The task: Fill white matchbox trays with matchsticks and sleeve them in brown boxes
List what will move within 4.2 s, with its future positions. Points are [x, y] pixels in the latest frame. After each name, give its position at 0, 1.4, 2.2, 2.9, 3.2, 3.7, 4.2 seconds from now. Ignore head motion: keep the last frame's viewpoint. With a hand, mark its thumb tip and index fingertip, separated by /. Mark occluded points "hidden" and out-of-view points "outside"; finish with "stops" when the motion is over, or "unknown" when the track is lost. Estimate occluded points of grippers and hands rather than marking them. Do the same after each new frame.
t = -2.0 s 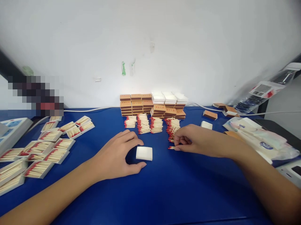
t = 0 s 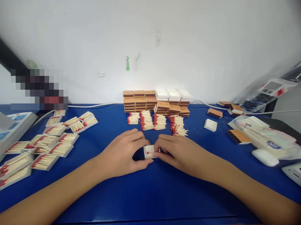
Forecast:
small bunch of matchsticks: hidden [177, 138] [154, 152] hidden hidden hidden hidden
red-tipped matchstick: hidden hidden hidden hidden [179, 140] [178, 141] [164, 143]
left hand: [151, 159]/[150, 150] [149, 158]/[149, 149] [152, 160]/[151, 151] [154, 162]/[152, 148] [153, 164]/[151, 149] stops
right hand: [156, 153]/[158, 154] [173, 138]/[183, 143] [158, 149]/[161, 153] [163, 148]/[164, 152] [186, 138]/[191, 142] [179, 140]/[187, 144] [165, 144]/[172, 147]

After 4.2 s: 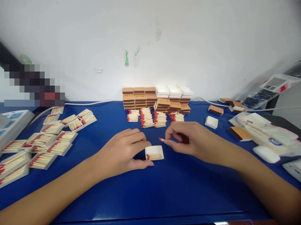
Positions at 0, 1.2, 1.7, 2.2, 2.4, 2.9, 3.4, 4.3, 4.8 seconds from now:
small bunch of matchsticks: hidden hidden [177, 137] [154, 152] hidden hidden hidden hidden hidden
small bunch of matchsticks: hidden hidden hidden hidden hidden [179, 134] [155, 148] hidden hidden
small bunch of matchsticks: hidden hidden hidden hidden hidden hidden hidden [178, 136] [155, 148]
right hand: [166, 141]/[172, 144] [183, 128]/[185, 131] [179, 137]/[185, 141] [161, 146]/[162, 149] [182, 131]/[183, 133] [187, 136]/[191, 139] [166, 147]/[167, 150] [184, 137]/[189, 141] [163, 148]/[163, 150]

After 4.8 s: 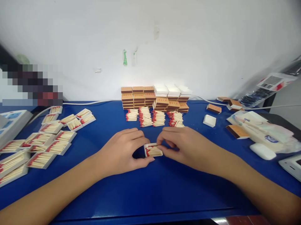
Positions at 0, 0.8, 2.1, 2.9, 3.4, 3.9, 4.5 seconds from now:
red-tipped matchstick: hidden [177, 133] [166, 138] hidden hidden hidden hidden
small bunch of matchsticks: hidden hidden hidden hidden [177, 133] [177, 135] [152, 148]
right hand: [161, 146]/[161, 148] [179, 133]/[180, 137] [167, 139]/[172, 141] [178, 134]/[179, 137] [177, 134]/[177, 137] [177, 136]/[183, 139] [159, 142]/[160, 144]

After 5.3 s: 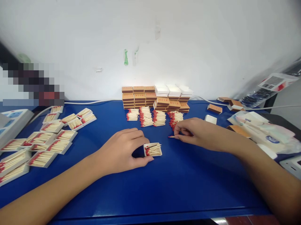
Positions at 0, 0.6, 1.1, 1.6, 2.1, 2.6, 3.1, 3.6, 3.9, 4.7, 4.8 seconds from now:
red-tipped matchstick: hidden hidden [178, 132] [171, 134] hidden hidden hidden hidden hidden hidden hidden
right hand: [175, 136]/[182, 140] [183, 123]/[183, 125] [180, 133]/[182, 136] [173, 137]/[178, 139] [179, 122]/[180, 126] [180, 131]/[183, 134] [181, 132]/[184, 135] [180, 133]/[183, 135] [180, 134]/[185, 137] [177, 131]/[179, 134] [179, 132]/[180, 135]

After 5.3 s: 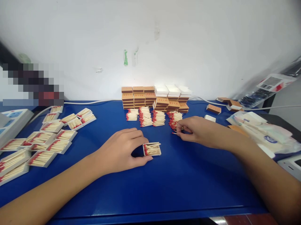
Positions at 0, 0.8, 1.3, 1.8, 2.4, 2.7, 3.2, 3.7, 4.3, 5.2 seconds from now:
small bunch of matchsticks: hidden [179, 133] [178, 130] [178, 131] [178, 132] [178, 132] [153, 146] hidden hidden hidden
right hand: [178, 134]/[183, 137] [179, 127]/[181, 131] [179, 130]/[178, 132] [178, 131]/[181, 134] [178, 131]/[181, 136] [178, 132]/[182, 136] [161, 144]/[165, 146] [179, 134]/[182, 134] [178, 132]/[181, 136] [182, 130]/[182, 132]

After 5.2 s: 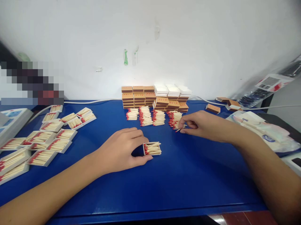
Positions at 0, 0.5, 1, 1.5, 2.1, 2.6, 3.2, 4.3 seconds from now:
red-tipped matchstick: [180, 129] [178, 130] [178, 130] [178, 130] [178, 130] [168, 135] [155, 145] hidden
right hand: [182, 129]/[182, 131] [180, 130]/[181, 133] [179, 129]/[180, 133] [180, 130]/[180, 132] [181, 130]/[182, 134] [171, 135]/[174, 137] [164, 145]/[167, 147] [158, 153]/[165, 156]

